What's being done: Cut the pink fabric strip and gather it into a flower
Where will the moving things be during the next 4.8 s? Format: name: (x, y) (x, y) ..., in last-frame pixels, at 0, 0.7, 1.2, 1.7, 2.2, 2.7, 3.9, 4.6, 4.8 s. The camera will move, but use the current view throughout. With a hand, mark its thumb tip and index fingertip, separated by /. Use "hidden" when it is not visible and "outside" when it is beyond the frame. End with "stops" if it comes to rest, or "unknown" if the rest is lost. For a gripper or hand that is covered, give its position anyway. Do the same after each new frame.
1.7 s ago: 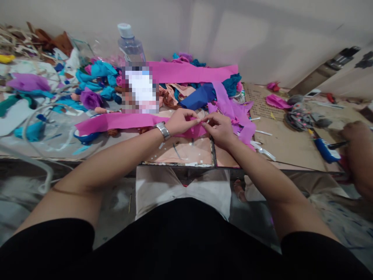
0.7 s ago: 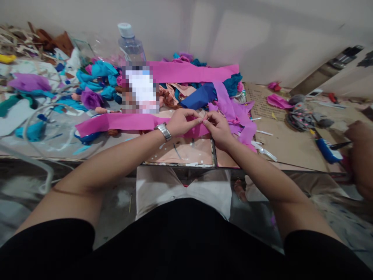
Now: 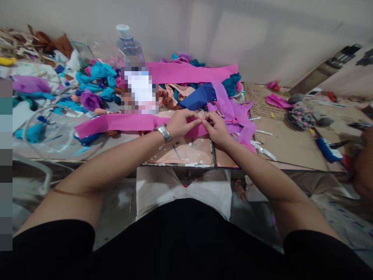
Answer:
left hand: (201, 121)/(199, 121) (201, 122)/(199, 121) (200, 122)/(198, 122) (200, 123)/(199, 122) (198, 120)/(197, 121) (199, 122)/(194, 127) (201, 123)/(196, 125) stops

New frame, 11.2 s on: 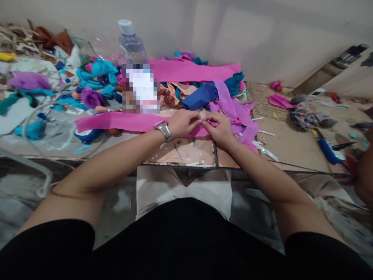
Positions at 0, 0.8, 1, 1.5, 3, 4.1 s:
left hand: (202, 121)/(200, 123) (203, 121)/(199, 123) (202, 121)/(199, 123) (203, 122)/(200, 124) (198, 128)/(196, 128) (193, 128)/(195, 129)

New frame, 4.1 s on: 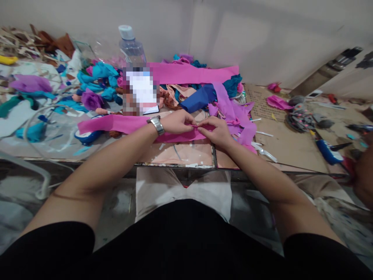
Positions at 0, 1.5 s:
left hand: (192, 129)/(194, 131) (188, 126)/(192, 123)

